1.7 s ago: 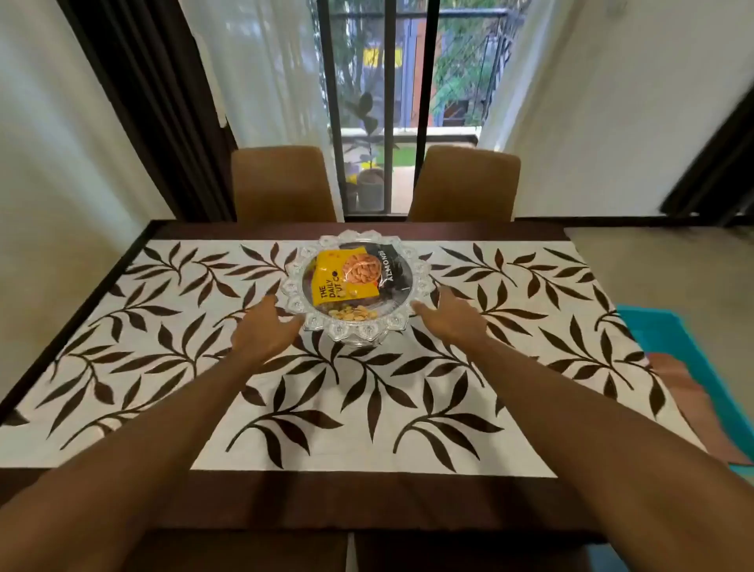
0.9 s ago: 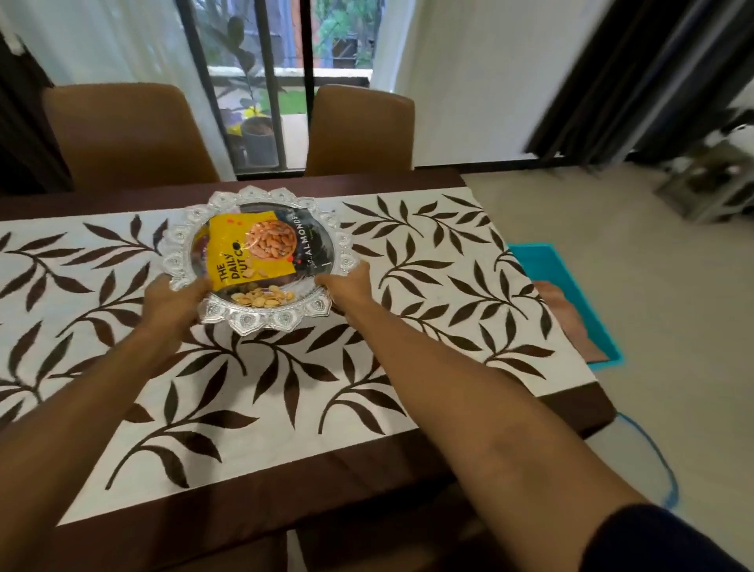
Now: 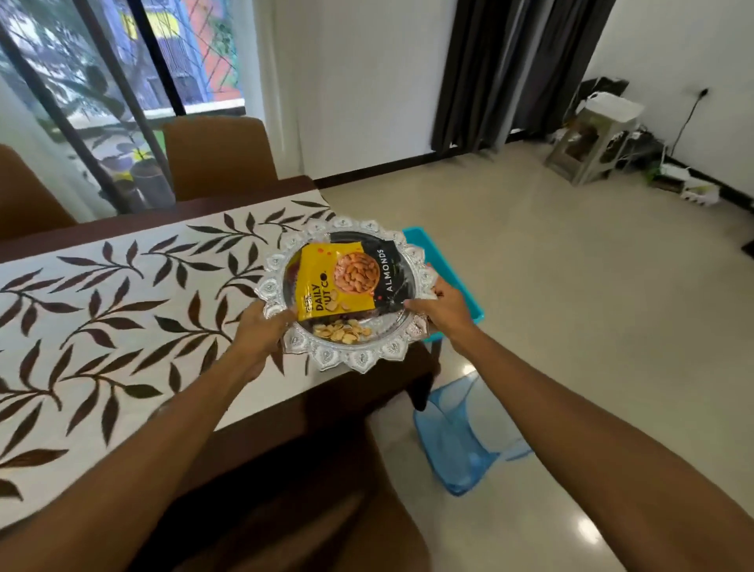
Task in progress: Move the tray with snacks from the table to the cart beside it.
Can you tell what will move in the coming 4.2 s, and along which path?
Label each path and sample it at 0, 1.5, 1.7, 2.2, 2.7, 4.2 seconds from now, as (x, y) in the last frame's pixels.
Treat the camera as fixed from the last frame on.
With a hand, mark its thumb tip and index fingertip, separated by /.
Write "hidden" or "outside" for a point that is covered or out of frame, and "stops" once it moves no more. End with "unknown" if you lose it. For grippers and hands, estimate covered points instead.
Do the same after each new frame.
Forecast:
silver tray with snacks: (349, 291) (609, 319) (596, 299) (542, 248) (466, 214) (386, 247)
left hand: (297, 307)/(290, 301) (579, 339)/(554, 319) (585, 317)/(552, 310) (529, 260)/(515, 251) (467, 226)/(453, 228) (399, 266)/(389, 275)
right hand: (403, 306)/(411, 288) (653, 324)/(652, 311) (641, 300)/(635, 286) (570, 236)/(575, 232) (480, 196)/(479, 191) (388, 220)/(382, 222)

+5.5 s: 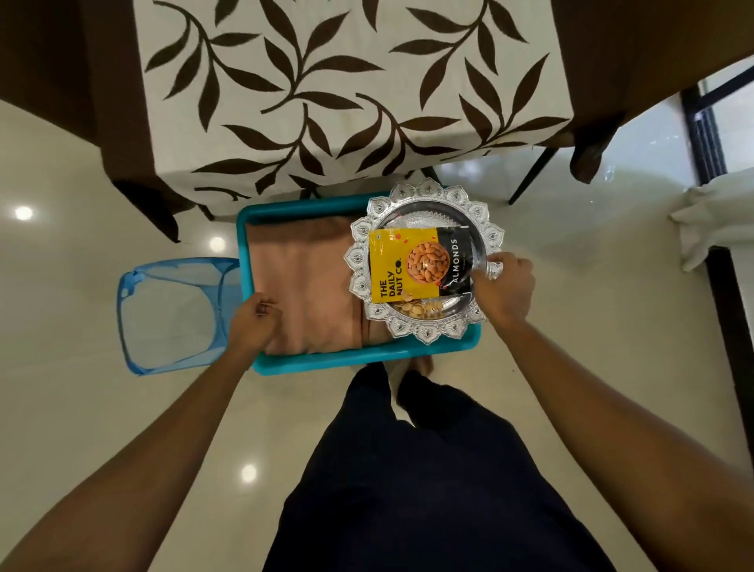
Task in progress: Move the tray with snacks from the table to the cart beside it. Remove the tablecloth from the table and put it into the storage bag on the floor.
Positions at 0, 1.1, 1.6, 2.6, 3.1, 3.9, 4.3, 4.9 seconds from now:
brown and white leaf-print tablecloth: (348, 94) (348, 94) (348, 94) outside outside outside outside outside
left hand: (273, 312)/(278, 303) (8, 471)/(21, 457) outside outside outside outside outside outside
right hand: (475, 269)/(487, 259) (83, 404)/(84, 403) outside outside outside outside outside outside

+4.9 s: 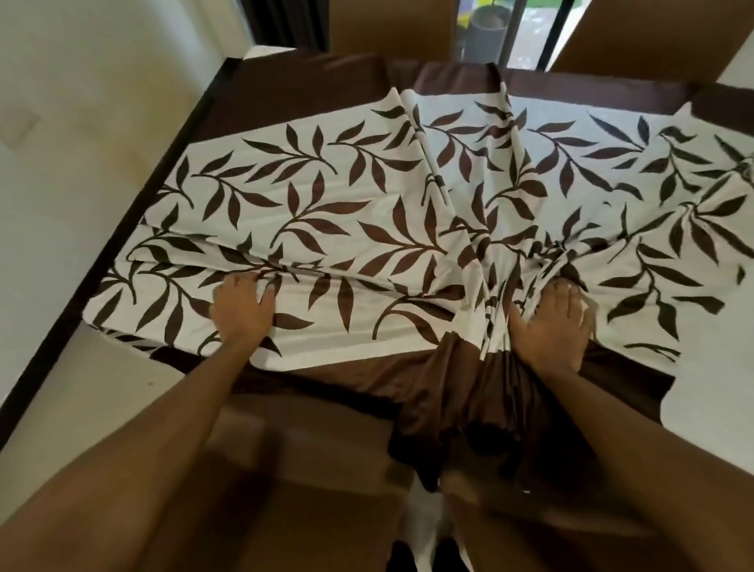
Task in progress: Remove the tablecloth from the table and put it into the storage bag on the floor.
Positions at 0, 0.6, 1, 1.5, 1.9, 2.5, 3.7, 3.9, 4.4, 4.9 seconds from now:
brown and white leaf-print tablecloth: (436, 236) (448, 240) (438, 241) (395, 238) (329, 219) (380, 234) (463, 236) (461, 238) (454, 201) (436, 213)
left hand: (268, 286)/(252, 282) (401, 294)/(411, 297) (340, 283)/(325, 274) (196, 317)/(197, 311) (139, 298)/(147, 300) (351, 299)/(354, 318) (462, 301)/(447, 312) (455, 325)/(434, 320) (413, 251)/(421, 216) (351, 290)/(355, 289)
right hand: (511, 300)/(553, 286) (516, 302)/(554, 286) (515, 300)/(552, 285) (376, 293)/(422, 260) (291, 294)/(313, 253) (379, 325)/(366, 299) (436, 332)/(448, 293) (443, 335)/(440, 304) (480, 138)/(476, 144) (458, 336)/(477, 326)

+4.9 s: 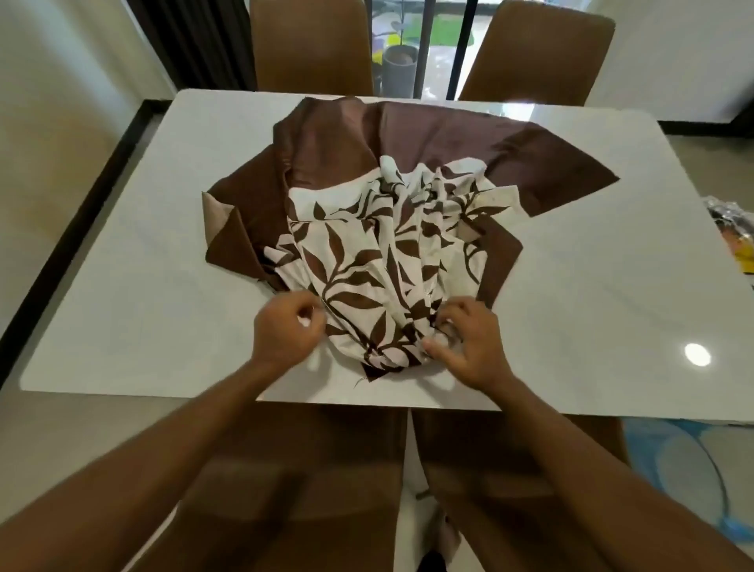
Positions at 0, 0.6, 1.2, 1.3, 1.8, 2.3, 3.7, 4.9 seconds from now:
brown and white leaf-print tablecloth: (383, 230) (408, 225) (429, 289) (434, 301) (468, 268) (475, 299) (446, 319) outside
left hand: (318, 310)/(321, 308) (410, 238)/(376, 221) (403, 316)/(418, 305) (425, 312)/(436, 302) (441, 264)/(445, 237) (463, 296)/(469, 227) (426, 373)/(423, 291) outside
right hand: (423, 335)/(437, 324) (384, 314)/(421, 254) (470, 227)/(492, 217) (444, 234)/(443, 237) (436, 195)/(423, 194) (458, 346)/(456, 328) (452, 341)/(451, 284) outside

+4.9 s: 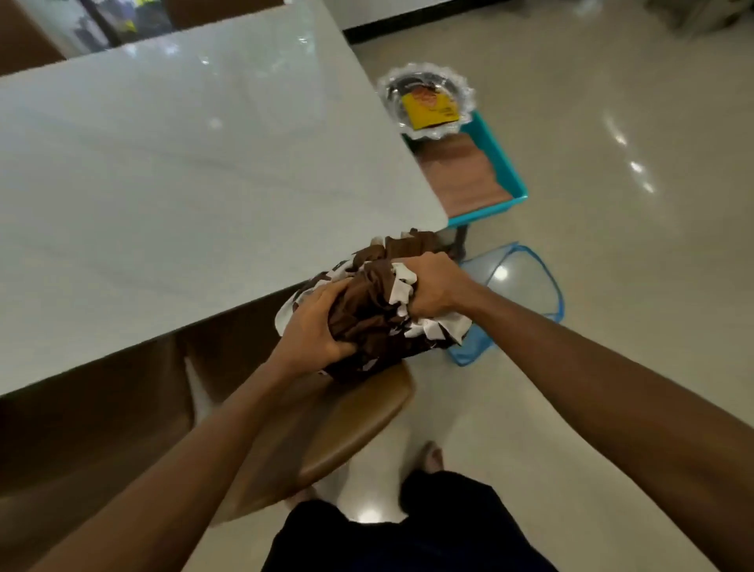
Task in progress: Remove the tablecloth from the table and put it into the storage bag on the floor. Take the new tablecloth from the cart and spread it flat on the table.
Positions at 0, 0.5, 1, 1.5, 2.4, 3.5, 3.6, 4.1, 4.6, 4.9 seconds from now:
brown and white leaf-print tablecloth: (375, 304) (539, 297) (504, 295) (479, 299) stops
peach tablecloth: (462, 175) (462, 175) (462, 175) (462, 175) (462, 175) (462, 175) (455, 154) (460, 159) (464, 149) (480, 132)
left hand: (367, 343)/(357, 279) (449, 301)/(447, 301) (464, 296)/(444, 292) (458, 317)/(455, 299) (477, 236)/(479, 228) (418, 182)/(385, 192) (421, 184)/(386, 192) (435, 213)/(399, 216) (452, 217)/(402, 211) (452, 217)/(403, 213)
right hand: (404, 307)/(397, 289) (550, 282)/(565, 279) (504, 264)/(512, 268) (481, 278)/(477, 290) (510, 225)/(506, 226) (471, 196)/(485, 177) (474, 189)/(489, 173) (479, 197)/(492, 171) (481, 174)/(485, 160) (495, 150)/(499, 135)

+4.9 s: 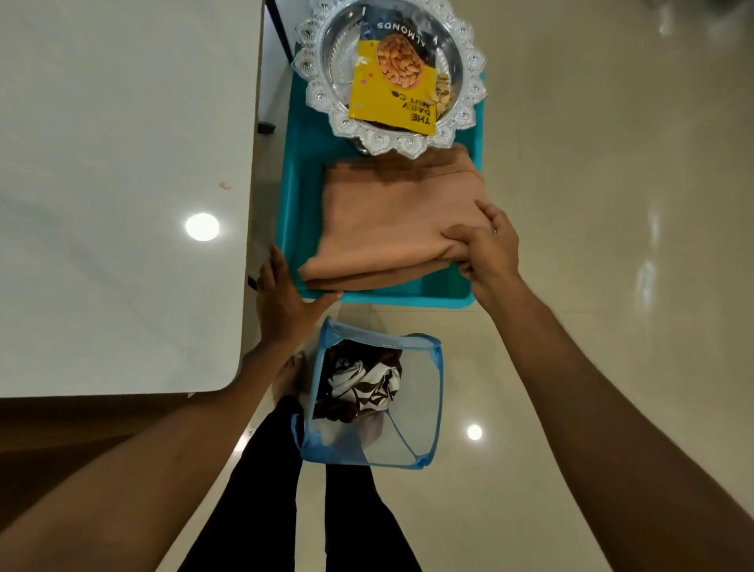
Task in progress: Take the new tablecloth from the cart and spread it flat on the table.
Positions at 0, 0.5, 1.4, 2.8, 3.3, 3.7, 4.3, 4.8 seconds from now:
peach tablecloth: (398, 219) (427, 242) (137, 323) outside outside outside outside outside
left hand: (341, 294)/(273, 250) (329, 314)/(278, 268) outside outside outside outside outside outside
right hand: (447, 231)/(472, 203) (480, 259)/(524, 221) unknown

